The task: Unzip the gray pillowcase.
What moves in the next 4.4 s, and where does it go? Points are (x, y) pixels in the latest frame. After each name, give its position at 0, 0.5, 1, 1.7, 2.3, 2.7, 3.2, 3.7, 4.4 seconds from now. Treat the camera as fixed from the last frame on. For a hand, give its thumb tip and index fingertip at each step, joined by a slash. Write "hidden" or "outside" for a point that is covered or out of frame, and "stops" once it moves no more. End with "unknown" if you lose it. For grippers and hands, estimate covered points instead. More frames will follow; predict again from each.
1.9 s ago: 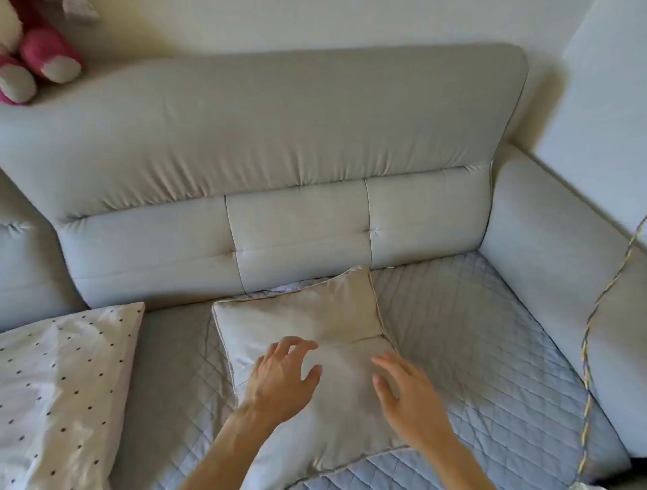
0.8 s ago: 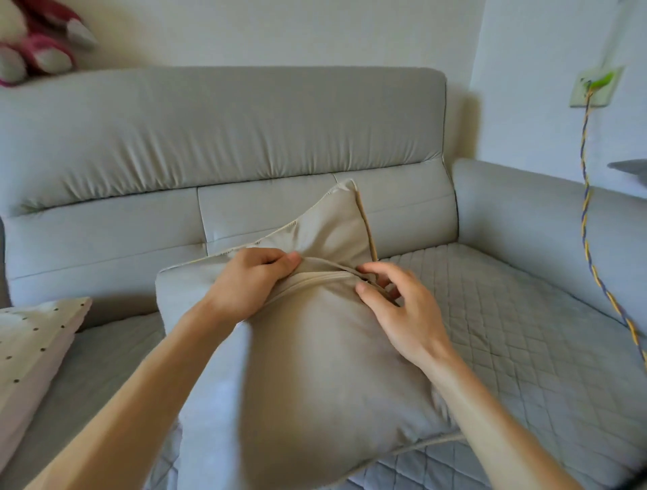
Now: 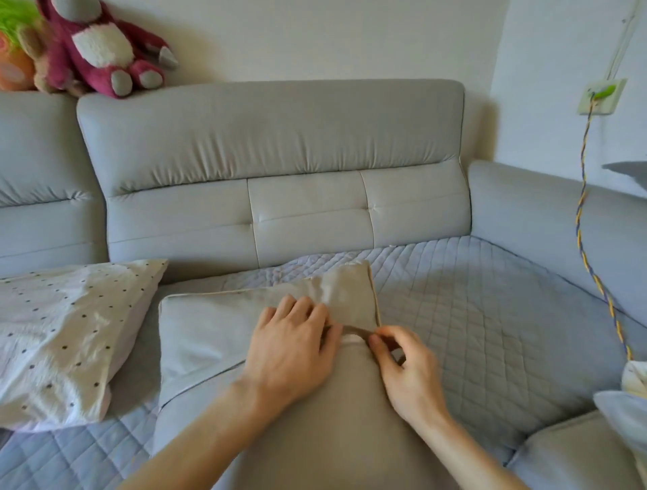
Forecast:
gray pillowcase with orange side: (308, 404) (315, 419) (254, 420) (226, 429) (251, 420) (295, 408) (328, 382) (390, 391) (391, 395)
left hand: (337, 329)/(319, 338) (351, 333)/(334, 344) (190, 380)/(189, 370) (168, 379)/(175, 377) (187, 359)/(179, 369) (264, 338)/(264, 324) (386, 274)/(373, 291) (426, 311)/(424, 313) (435, 342)/(430, 337)
right hand: (371, 342)/(368, 342) (381, 344)/(369, 351) (295, 347)/(295, 326) (223, 349)/(239, 359) (222, 343)/(247, 337) (391, 334)/(388, 340) (418, 347)/(415, 354) (462, 354)/(467, 365) (463, 358)/(464, 366)

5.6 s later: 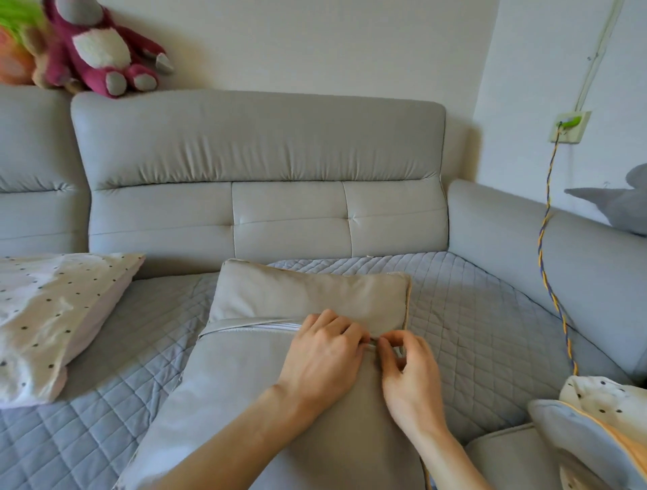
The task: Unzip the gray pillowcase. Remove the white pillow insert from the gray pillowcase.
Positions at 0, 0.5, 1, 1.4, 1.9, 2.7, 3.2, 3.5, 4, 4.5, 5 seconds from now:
gray pillowcase with orange side: (283, 374) (297, 381) (267, 384) (262, 370) (275, 400) (329, 394) (266, 396) (320, 406) (312, 386) (316, 384) (388, 346)
white pillow insert: hidden (308, 325) (261, 335) (246, 311) (269, 361) (300, 347) (304, 389) (285, 375) (278, 371) (285, 367) (304, 376)
left hand: (363, 346)/(364, 344) (198, 321)/(188, 312) (182, 345)/(188, 351) (188, 334)/(192, 343) (204, 385)/(200, 380) (286, 297)/(281, 273) (293, 288)/(288, 278) (261, 262)/(268, 257) (248, 259)/(257, 257) (269, 264)/(292, 252) (282, 285)/(297, 280)
right hand: (381, 340)/(380, 343) (386, 329)/(385, 333) (278, 328)/(283, 303) (264, 261)/(260, 260) (271, 343)/(296, 295) (365, 318)/(365, 286) (339, 364)/(318, 310) (291, 310)/(311, 330) (268, 327)/(294, 290) (276, 316)/(289, 302) (326, 357)/(336, 355)

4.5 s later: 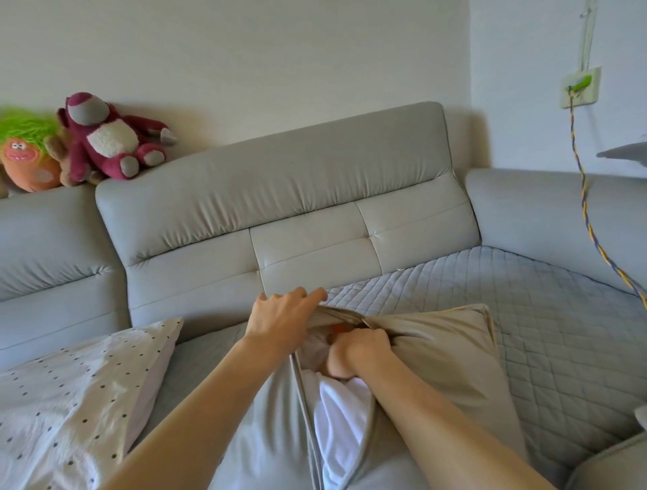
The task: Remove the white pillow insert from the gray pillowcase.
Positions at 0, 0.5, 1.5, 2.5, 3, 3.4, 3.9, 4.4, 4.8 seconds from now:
gray pillowcase with orange side: (379, 429) (448, 373) (445, 398) outside outside outside outside outside outside
white pillow insert: (342, 414) (365, 429) (363, 463) outside (296, 445) (319, 461) (355, 415) (346, 445) (360, 468)
left hand: (302, 308)/(321, 290) (320, 327)/(334, 319) (297, 324)/(309, 320) (308, 427)/(284, 376) (265, 334)/(258, 290) (292, 345)/(304, 325) (302, 339)/(306, 339) (292, 352)/(299, 336) (311, 352)/(304, 338)
right hand: (320, 360)/(330, 341) (384, 402)/(394, 399) (351, 397)/(341, 392) (311, 411)/(325, 344) (271, 306)/(304, 307) (339, 387)/(369, 394) (418, 356)/(443, 329) (300, 377)/(335, 363) (364, 405)/(413, 415)

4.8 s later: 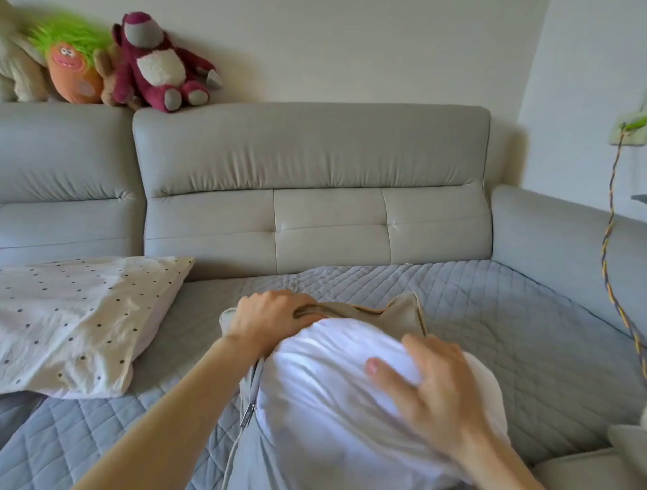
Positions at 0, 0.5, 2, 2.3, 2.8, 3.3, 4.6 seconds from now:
gray pillowcase with orange side: (248, 424) (274, 436) (240, 411) (242, 381) (253, 411) (251, 413) (238, 456)
white pillow insert: (364, 409) (409, 443) (388, 393) (398, 418) (392, 445) (388, 403) (380, 423)
left hand: (328, 309)/(320, 297) (360, 313)/(360, 304) (316, 245)/(312, 244) (359, 310)/(349, 315) (328, 280)/(319, 279) (312, 283)/(304, 285) (264, 308)/(263, 309)
right hand: (377, 359)/(422, 376) (327, 333)/(369, 294) (416, 289)/(417, 306) (413, 326)/(434, 279) (365, 343)/(392, 367) (420, 329)/(437, 302) (367, 328)/(407, 361)

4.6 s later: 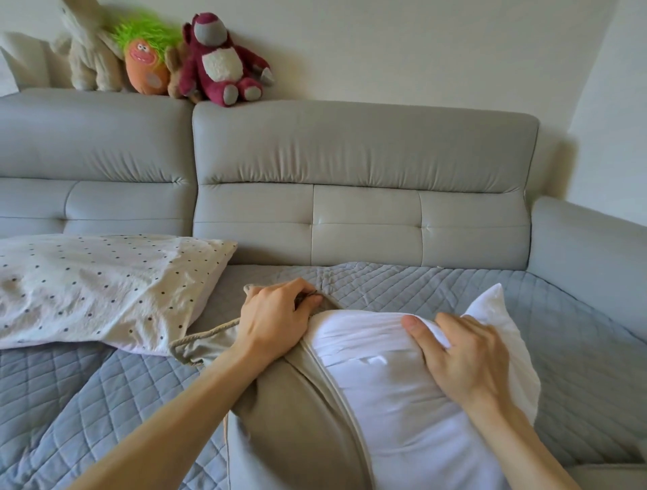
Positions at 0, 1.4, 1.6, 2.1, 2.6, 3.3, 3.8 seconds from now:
gray pillowcase with orange side: (288, 414) (291, 418) (306, 417) (292, 289) (271, 306) (270, 343) (262, 310)
white pillow insert: (420, 399) (440, 415) (451, 408) (407, 360) (389, 376) (395, 353) (408, 347)
left hand: (316, 290)/(314, 291) (318, 302)/(321, 310) (337, 305)/(332, 315) (385, 240)/(381, 235) (353, 278)/(331, 278) (304, 262)/(297, 262) (330, 264)/(324, 255)
right hand: (413, 315)/(448, 349) (406, 324)/(434, 356) (432, 315)/(448, 326) (387, 288)/(411, 281) (374, 307)/(386, 311) (459, 302)/(476, 314) (366, 309)/(397, 258)

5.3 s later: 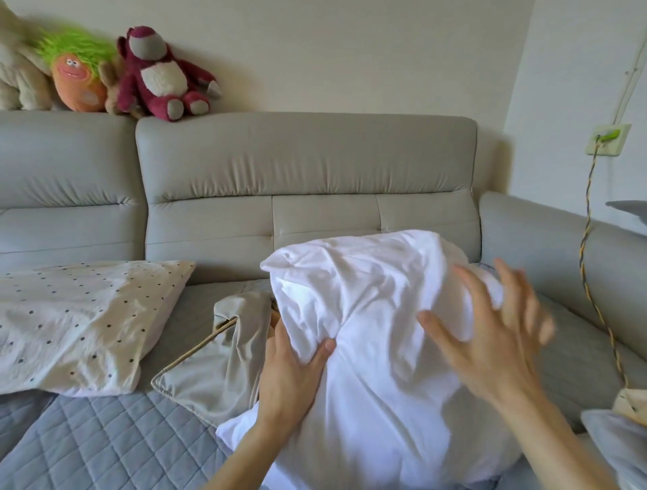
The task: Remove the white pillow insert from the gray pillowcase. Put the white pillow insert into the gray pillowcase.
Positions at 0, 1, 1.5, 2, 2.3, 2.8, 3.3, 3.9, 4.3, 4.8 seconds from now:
gray pillowcase with orange side: (222, 364) (222, 364) (269, 361) (260, 411) (263, 424) (271, 411) (252, 351) (246, 370) (246, 388) (237, 386)
white pillow insert: (379, 359) (471, 341) (443, 339) stops
left hand: (331, 338)/(292, 306) (381, 326)/(369, 318) (240, 368)/(226, 332) (203, 420)/(214, 396) (230, 345)/(221, 340) (273, 324)/(268, 325) (241, 240)/(233, 237) (168, 287)/(153, 289) (114, 399)/(93, 408) (48, 401)/(30, 402)
right hand: (422, 315)/(457, 271) (491, 308)/(510, 302) (288, 354)/(322, 342) (332, 350)/(341, 372) (293, 378)/(302, 378) (270, 341)/(266, 357) (262, 324)/(258, 339) (340, 390)/(347, 407) outside (328, 429)/(340, 403)

